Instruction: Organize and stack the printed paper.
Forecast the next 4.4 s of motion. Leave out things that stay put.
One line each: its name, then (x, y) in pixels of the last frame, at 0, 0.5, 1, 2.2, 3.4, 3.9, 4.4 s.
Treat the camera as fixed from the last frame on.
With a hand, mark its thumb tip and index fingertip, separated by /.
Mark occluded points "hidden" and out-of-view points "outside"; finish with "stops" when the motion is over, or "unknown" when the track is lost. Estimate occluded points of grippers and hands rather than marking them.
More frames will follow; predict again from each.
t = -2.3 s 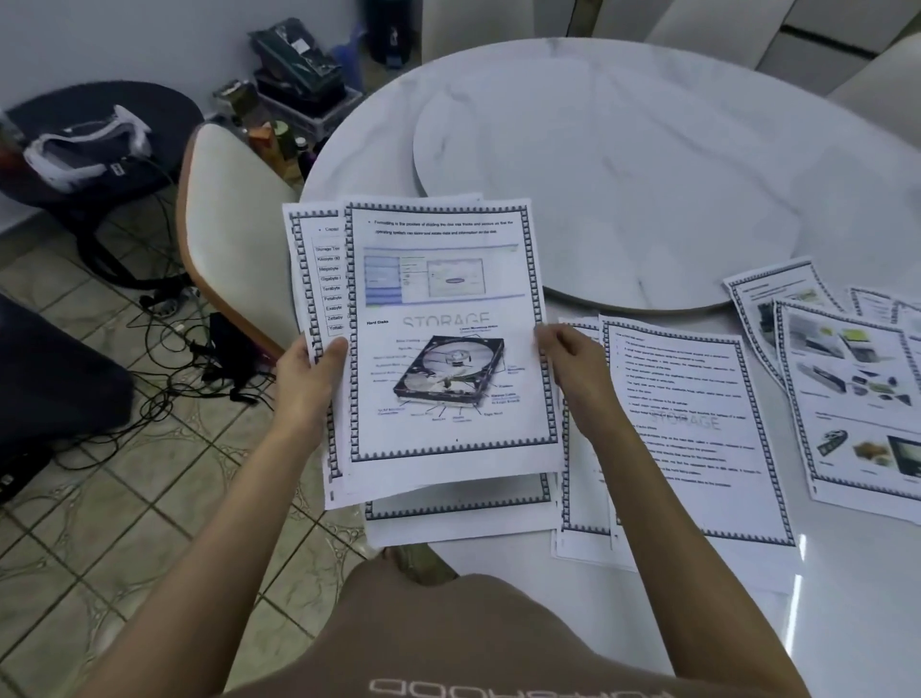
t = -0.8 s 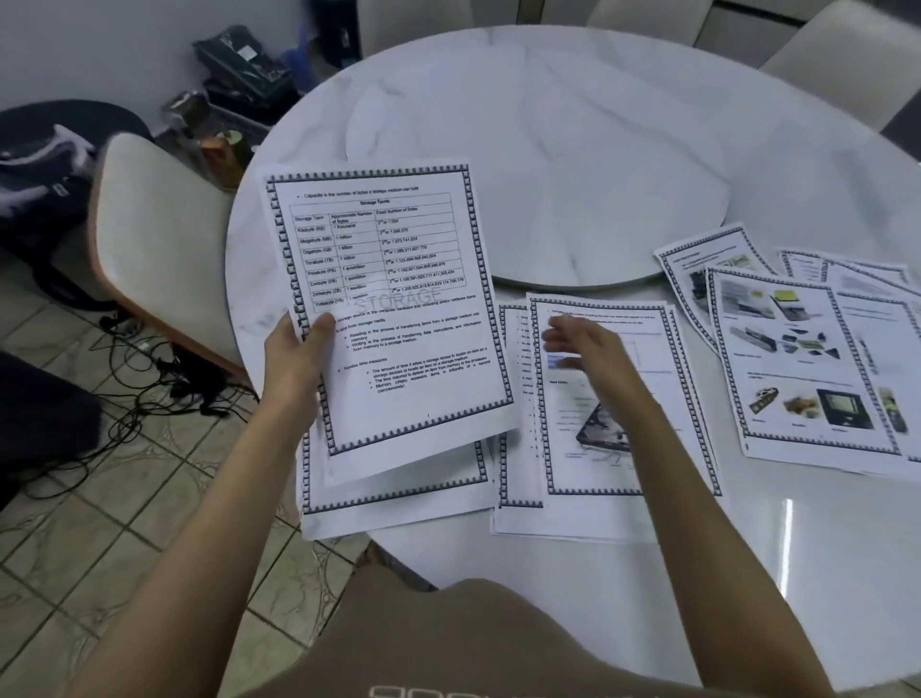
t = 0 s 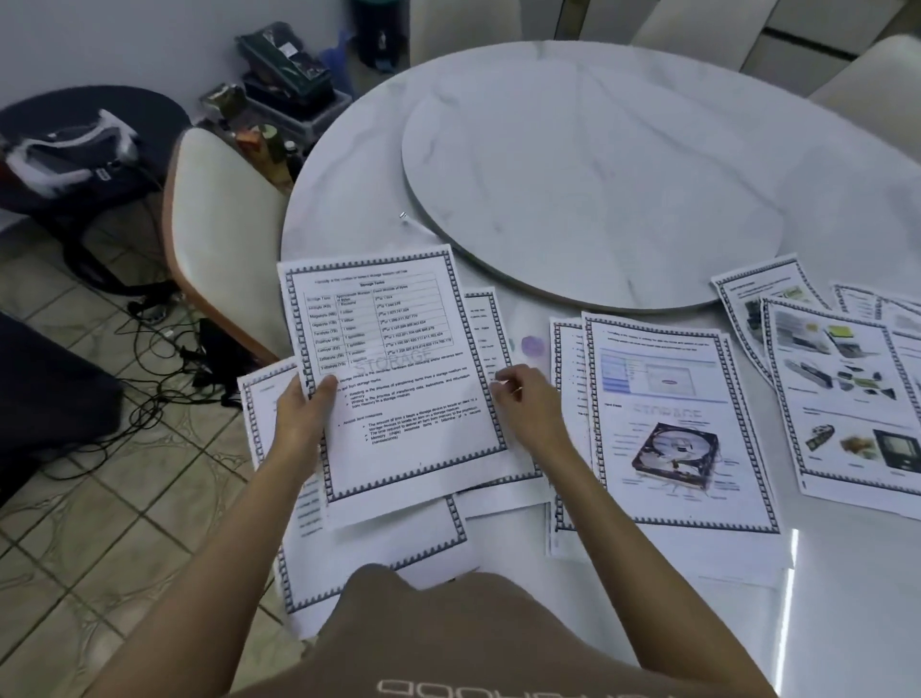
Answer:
sheet with storage terms table: (394, 377) (376, 365) (378, 361) (314, 370) hidden hidden hidden
bulleted storage text sheet: (360, 540) (360, 540) (360, 540) (496, 404) (421, 397) (407, 413) (403, 403)
text sheet with paragraphs and short list: (501, 377) (501, 377) (501, 377) (501, 377) (501, 377) (501, 377) (504, 408)
left hand: (332, 374)/(330, 365) (322, 372)/(319, 365) (319, 366)/(313, 363) (270, 381)/(267, 371) (350, 384)/(354, 376) (345, 391)/(343, 379) (345, 384)/(345, 372)
right hand: (493, 381)/(495, 377) (471, 386)/(469, 390) (448, 447)/(444, 437) (566, 400)/(569, 397) (494, 392)/(490, 397) (535, 395)/(539, 388) (519, 378)/(514, 388)

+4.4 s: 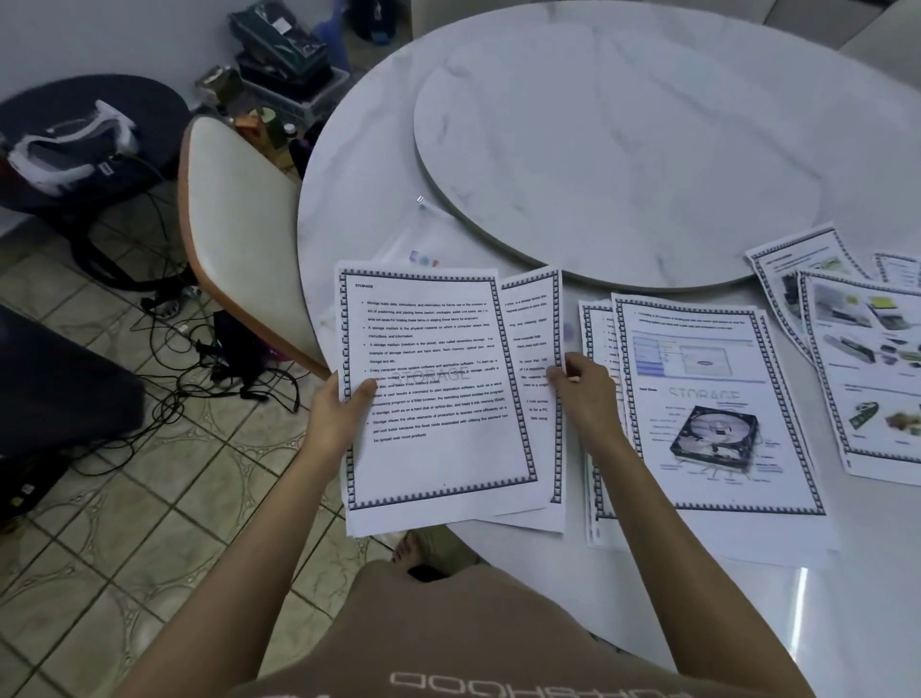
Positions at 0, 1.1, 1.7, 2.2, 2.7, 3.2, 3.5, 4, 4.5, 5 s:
bulleted storage text sheet: (436, 396) (536, 331) (696, 349) (737, 406) hidden hidden hidden hidden hidden hidden
text sheet with paragraphs and short list: (535, 396) (709, 408) (794, 461) hidden hidden hidden hidden hidden hidden hidden
stack of printed text sheets: (602, 482) (602, 482) (602, 482) (602, 482) (672, 421) (668, 431) (661, 439) (701, 417) (814, 336) (803, 327)
left hand: (375, 378)/(373, 366) (474, 317)/(474, 304) (599, 327)/(599, 314) (656, 380)/(631, 360) (595, 388)/(565, 366) (604, 393)/(606, 408) (616, 397)/(610, 389) (652, 373)/(663, 346) (704, 308)/(690, 275) (684, 362)/(671, 337)
right hand: (552, 365)/(546, 376) (793, 386)/(791, 377) (769, 349)/(727, 367) (782, 403)/(779, 407) (785, 405)/(788, 392) (747, 413)/(749, 400) (750, 415)/(740, 408) (775, 402)/(764, 395) (911, 320)/(900, 304) (899, 374)/(874, 359)

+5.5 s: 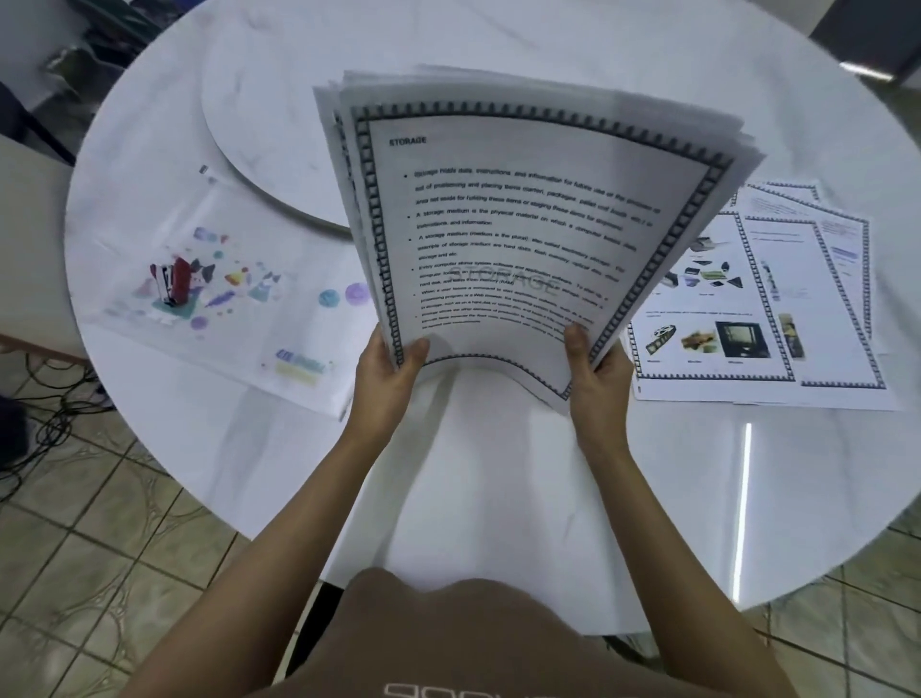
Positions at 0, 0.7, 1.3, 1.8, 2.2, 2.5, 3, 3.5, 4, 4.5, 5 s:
stack of printed text sheets: (511, 259) (522, 269) (520, 250) (517, 241) (512, 246) (496, 297) (466, 376) (457, 379) stops
left hand: (425, 337)/(417, 315) (426, 300)/(412, 279) (434, 240)/(402, 197) (429, 266)/(417, 241) (427, 304)/(419, 279) (418, 323)/(410, 301) (400, 377)/(384, 372) (362, 381)/(359, 372) (445, 361)/(454, 354) (612, 369)/(613, 359) (643, 362)/(623, 346)
right hand: (566, 323)/(573, 306) (609, 282)/(611, 286) (638, 235)/(639, 226) (611, 254)/(609, 247) (588, 288)/(587, 276) (573, 307)/(570, 308) (546, 372)/(546, 349) (561, 361)/(557, 343) (638, 382)/(632, 366) (811, 396)/(797, 381) (834, 387)/(822, 371)

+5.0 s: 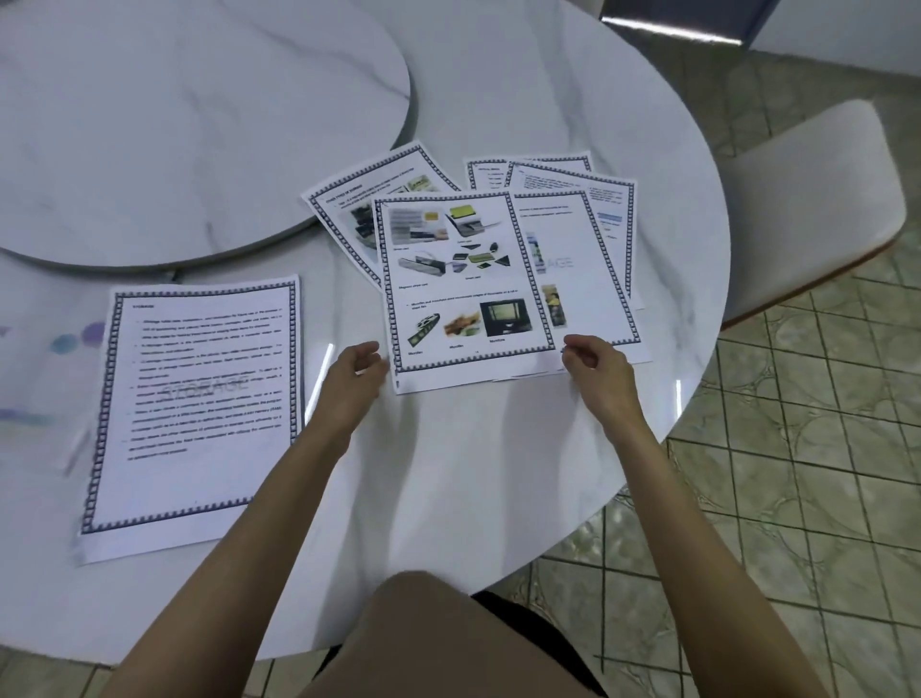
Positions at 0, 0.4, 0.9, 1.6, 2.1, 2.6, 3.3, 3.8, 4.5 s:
sheet with card reader and microfilm pictures: (463, 285) (463, 285) (474, 286) (525, 274) (519, 282) (481, 291) (447, 307) (452, 316) (441, 305)
sheet with two server photos: (573, 273) (573, 273) (568, 278) (596, 263) (590, 264) (572, 267) (569, 270) (579, 267) (592, 253)
left hand: (385, 358)/(377, 344) (384, 350)/(378, 339) (416, 328)/(411, 327) (470, 325)/(466, 318) (460, 337)/(459, 332) (414, 357)/(410, 344) (400, 371)/(369, 356) (410, 374)/(399, 375) (393, 361)/(384, 364)
right hand: (571, 351)/(567, 337) (554, 359)/(557, 341) (588, 317)/(585, 306) (631, 281)/(631, 266) (644, 272)/(648, 258) (634, 286)/(648, 265) (624, 281)/(657, 265) (634, 278)/(658, 255) (672, 244)/(665, 245)

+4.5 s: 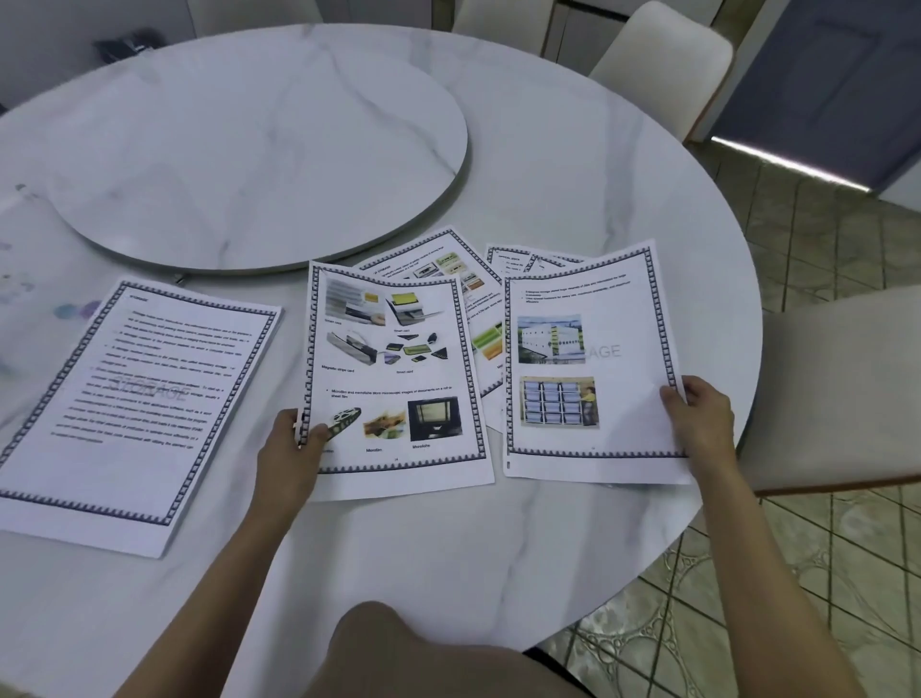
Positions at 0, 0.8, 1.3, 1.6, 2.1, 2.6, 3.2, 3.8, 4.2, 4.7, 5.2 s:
sheet with card reader and microfilm pictures: (394, 377) (395, 380) (396, 384) (392, 384) (390, 379) (385, 383) (358, 393) (440, 347) (427, 386) (428, 386) (495, 373)
sheet with two server photos: (590, 367) (593, 344) (563, 344) (546, 345) (545, 351) (553, 376) (502, 355) (351, 399) (330, 422) stops
left hand: (320, 420)/(316, 419) (324, 424)/(324, 435) (323, 426)/(320, 441) (323, 426)/(318, 441) (324, 426)/(321, 436) (320, 429)/(325, 427) (296, 400)/(302, 382) (271, 408)/(276, 401) (244, 431)/(249, 411) (245, 430)/(251, 415) (241, 428)/(247, 408)
right hand: (669, 386)/(664, 383) (666, 380)/(660, 374) (637, 381)/(628, 373) (620, 381)/(613, 374) (619, 384)/(612, 376) (627, 407)/(620, 404) (577, 391)/(571, 378) (433, 403)/(423, 400) (471, 401)/(484, 391) (456, 398)/(471, 394) (567, 388)/(576, 382)

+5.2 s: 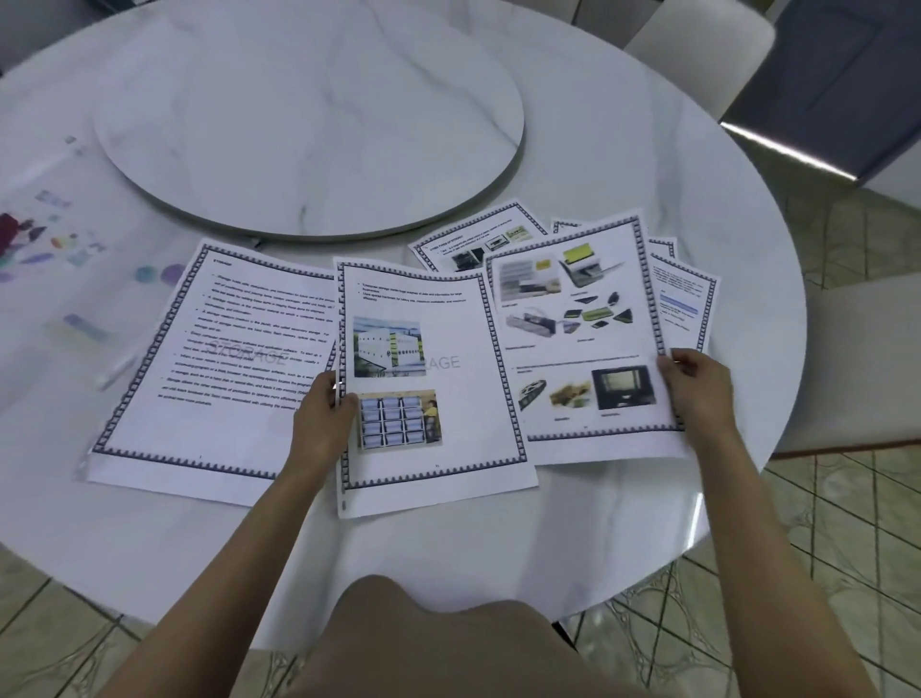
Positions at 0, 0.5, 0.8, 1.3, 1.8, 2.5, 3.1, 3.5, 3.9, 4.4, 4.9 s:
sheet with card reader and microfilm pictures: (583, 343) (634, 305) (539, 342) (459, 384) (439, 398) (435, 392) (448, 393) (453, 391) (459, 386) (465, 386) (495, 494)
sheet with two server photos: (429, 381) (426, 382) (413, 389) (358, 400) (350, 482) hidden hidden hidden hidden hidden hidden
sheet with tape and stripe card pictures: (478, 245) (478, 245) (478, 245) (478, 245) (478, 245) (633, 272) (642, 263) (668, 260) (681, 251) (694, 257) (607, 347)
left hand: (350, 391)/(349, 372) (348, 390)/(347, 370) (354, 391)/(352, 371) (359, 385)/(352, 370) (364, 395)/(349, 370) (366, 402)/(346, 380) (383, 410)/(368, 401) (388, 406)/(375, 399) (388, 402)/(381, 394) (389, 388)/(386, 378) (395, 376)/(395, 365)
right hand: (660, 356)/(662, 351) (708, 350)/(705, 345) (617, 366)/(609, 365) (538, 381)/(533, 383) (559, 380)/(552, 378) (619, 302)/(627, 293) (598, 314)/(622, 287) (632, 298)/(635, 312) (661, 299)/(648, 298) (655, 330)/(639, 326) (582, 390)/(570, 395)

